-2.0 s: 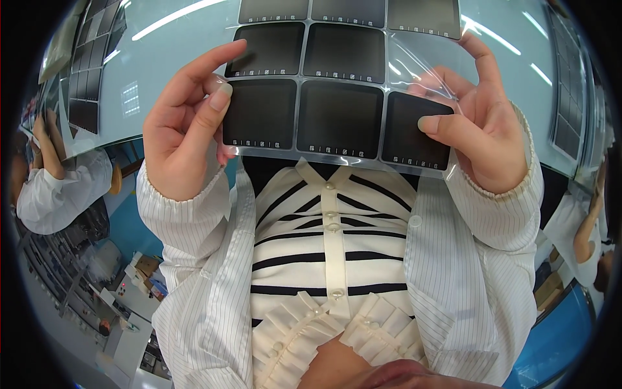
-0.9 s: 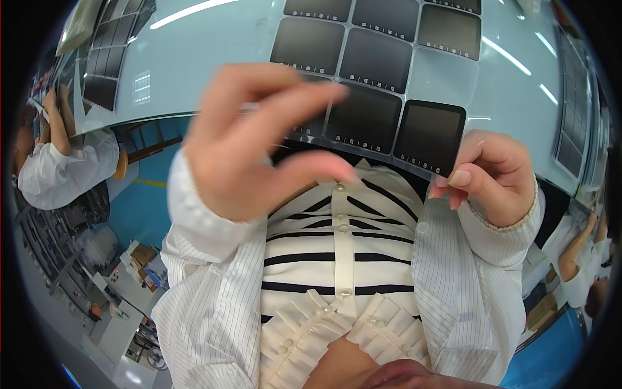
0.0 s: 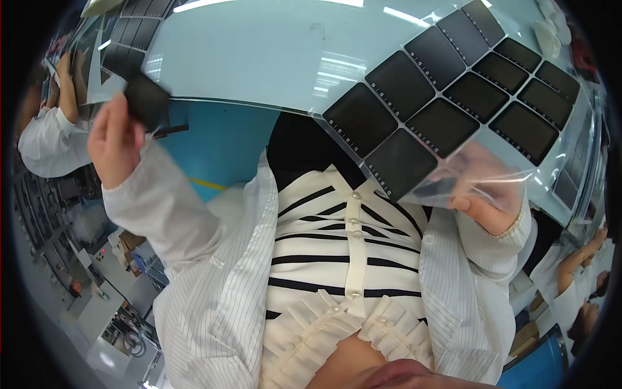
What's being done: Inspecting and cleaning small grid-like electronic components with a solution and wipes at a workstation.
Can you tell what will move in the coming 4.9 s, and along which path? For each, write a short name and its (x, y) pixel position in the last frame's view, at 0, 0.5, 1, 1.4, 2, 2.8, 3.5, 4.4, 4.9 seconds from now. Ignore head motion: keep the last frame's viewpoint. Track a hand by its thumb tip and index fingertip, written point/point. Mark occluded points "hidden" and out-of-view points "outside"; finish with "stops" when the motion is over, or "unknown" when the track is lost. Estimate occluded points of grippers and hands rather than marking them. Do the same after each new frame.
clear film sheet of black panels: (476, 95) (492, 86) (453, 68) (448, 79) (433, 92) (401, 142) (397, 138) (422, 34) (431, 83)
clear film sheet of black panels: (138, 19) (138, 19) (138, 19) (138, 19) (138, 19) (138, 19) (138, 19) (138, 19) (150, 5)
left hand: (125, 93)/(136, 92) (177, 66)/(174, 74) (258, 100)/(275, 75) (316, 115)/(337, 78) (317, 137)/(320, 69) (286, 186)/(298, 96) (284, 186)/(296, 94) (131, 30)/(119, 20) (129, 36)/(121, 29)
right hand: (459, 198)/(459, 205) (489, 206)/(508, 126) (468, 205)/(483, 110) (469, 214)/(481, 118) (474, 263)/(496, 131) (472, 196)/(479, 190) (466, 197)/(477, 194) (490, 90)/(490, 84) (490, 138)/(487, 102)

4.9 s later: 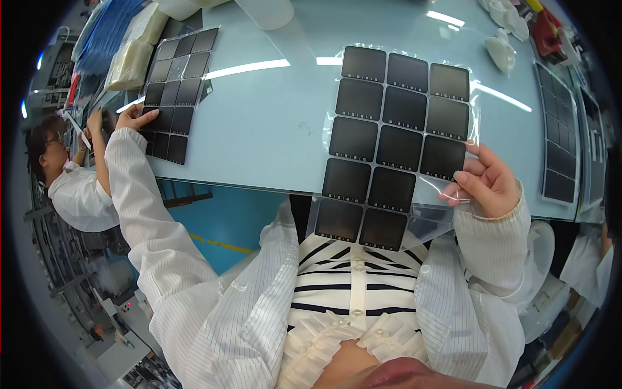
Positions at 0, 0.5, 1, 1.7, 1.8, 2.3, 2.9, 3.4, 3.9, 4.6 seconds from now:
clear film sheet of black panels: (399, 148) (397, 111) (401, 97) stops
clear film sheet of black panels: (171, 93) (192, 98) (190, 105) (201, 124) (200, 129) (195, 121) (235, 114) (242, 106) stops
small black panel: (149, 143) (172, 157) (179, 162) (214, 179) (214, 179) (259, 150) (418, 55) (438, 141) (440, 136) (441, 127)
small black panel: (161, 146) (198, 152) (206, 152) (245, 167) (255, 171) (247, 170) (240, 170) (239, 165) (245, 163) (251, 156)
left hand: (154, 114)/(144, 106) (162, 117)/(165, 111) (153, 176)/(155, 145) (217, 192)/(212, 192) (219, 196)/(213, 195) (213, 181)/(213, 176) (173, 196)/(199, 177) (202, 181)/(213, 164) (202, 179)/(227, 178) (232, 171)/(253, 179)
right hand: (462, 174)/(457, 142) (461, 132)/(459, 103) (495, 131)/(498, 97) (229, 204)/(196, 177) (231, 208)/(198, 179) (220, 154)/(215, 147) (442, 66)/(442, 62) (446, 161)/(450, 156) (444, 155)/(448, 150) (448, 178)/(456, 161)

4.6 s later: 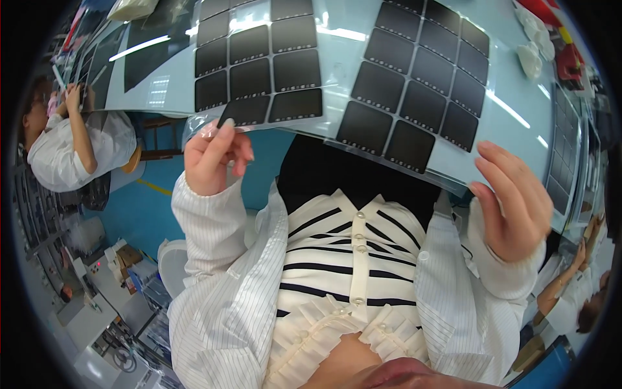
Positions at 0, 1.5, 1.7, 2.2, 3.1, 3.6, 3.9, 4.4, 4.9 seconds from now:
clear film sheet of black panels: (249, 45) (222, 50) (203, 37) (186, 12) (187, 19) stops
small black panel: (246, 111) outside (406, 5) (455, 172) (446, 162) (473, 146) stops
wadded white wipe: (530, 60) (530, 60) (530, 60) (530, 60) (530, 60) (530, 60) (518, 54) (477, 24) (478, 28)
left hand: (221, 124)/(244, 137) (188, 120)/(201, 116) (148, 105)/(156, 90) (143, 71)/(153, 73) (358, 163)/(371, 93) (374, 150)/(381, 82) (385, 151)/(387, 66) outside (358, 3)/outside
right hand: (472, 177)/(485, 161) outside (455, 15)/(448, 8) (459, 192)/(467, 185) (449, 185)/(457, 178) (544, 92)/(553, 81) (514, 53)/(523, 47) (493, 26)/(474, 22) (494, 30)/(472, 27)

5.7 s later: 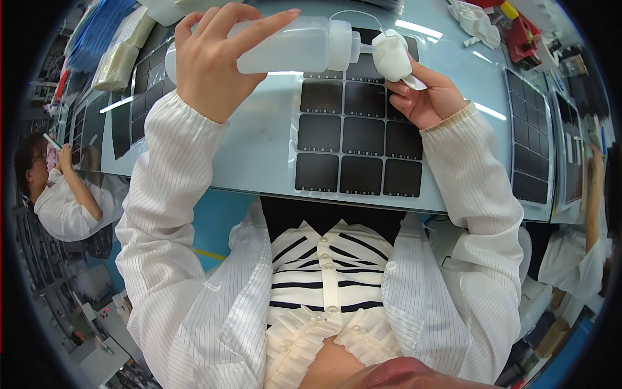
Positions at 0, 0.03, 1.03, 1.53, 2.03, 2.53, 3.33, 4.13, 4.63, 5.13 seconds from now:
wadded white wipe: (392, 55) (392, 56) (312, 160) (314, 152) (403, 95) (355, 135) (318, 153) (321, 20) (338, 38) (347, 114)
translucent squeeze bottle: (267, 47) (267, 46) hidden hidden hidden hidden (202, 31) stops
left hand: (263, 54)/(298, 17) (264, 54)/(298, 17) outside (277, 142)/(283, 99) (284, 150)/(304, 109) (283, 158)/(306, 117) (269, 177)/(286, 131) (274, 182)/(288, 136) (272, 179)/(285, 135) (269, 176)/(283, 133)
right hand: (408, 52)/(387, 55) (408, 53)/(388, 55) (341, 153)/(330, 133) (346, 147)/(332, 127) (402, 105)/(400, 83) (385, 136)/(376, 113) (353, 125)/(336, 108) (330, 48)/(329, 32) (355, 66)/(353, 44) (381, 115)/(376, 96)

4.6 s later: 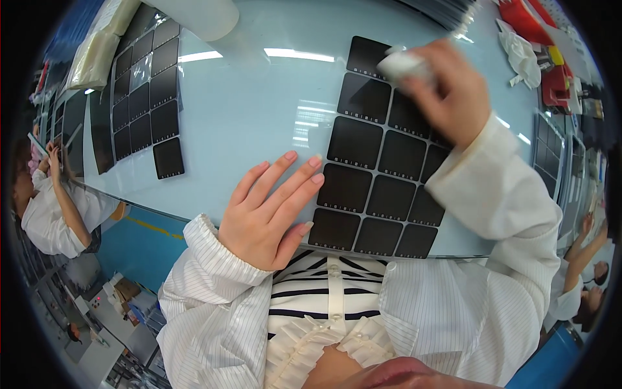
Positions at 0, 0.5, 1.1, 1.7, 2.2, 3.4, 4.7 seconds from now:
wadded white wipe: (403, 66) (401, 172) (472, 144) (486, 94) (414, 69) (380, 260) (375, 267)
left hand: (296, 221)/(316, 176) (293, 219)/(313, 173) (296, 220)/(319, 174) (295, 220)/(320, 173) (297, 219)/(325, 173) (303, 212)/(328, 173) (302, 209)/(326, 173)
right hand: (405, 95)/(408, 68) (426, 162)/(426, 141) (463, 162)/(465, 141) (469, 99)/(479, 85) (415, 81)/(425, 67) (405, 235)/(401, 220) (390, 249)/(390, 238)

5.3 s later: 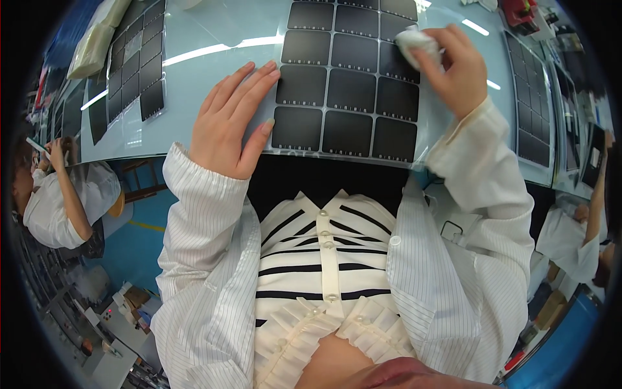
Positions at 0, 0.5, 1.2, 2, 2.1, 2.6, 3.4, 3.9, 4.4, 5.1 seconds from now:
clear film sheet of black panels: (355, 53) (355, 53) (355, 53) (355, 53) (355, 53) (355, 53) (353, 84) (356, 87) (355, 87) (359, 71)
small black panel: (397, 99) (397, 99) (397, 99) (397, 99) (397, 99) (397, 99) (398, 130) (405, 132) (402, 130) (411, 112)
small black panel: (394, 139) (394, 139) (394, 139) (394, 139) (394, 139) (394, 139) (399, 173) (412, 174) (409, 173) (420, 155)
wadded white wipe: (416, 45) (411, 8) outside (406, 52) (464, 28) (483, 43) stops
left hand: (261, 122)/(276, 73) (260, 129)/(276, 77) (261, 132)/(276, 78) (262, 126)/(278, 74) (262, 124)/(281, 72) (264, 118)/(264, 59) (263, 164)/(268, 114) (274, 170)/(276, 119) (277, 171)/(277, 117) (280, 153)/(279, 102)
right hand: (411, 62)/(418, 45) (399, 26)/(397, 5) (332, 8)/outside (422, 71)/(420, 51) (458, 31)/(464, 21) (451, 159)/(443, 161) (428, 215)/(414, 192) (397, 207)/(383, 193) (394, 197)/(383, 192) (406, 182)/(395, 176)

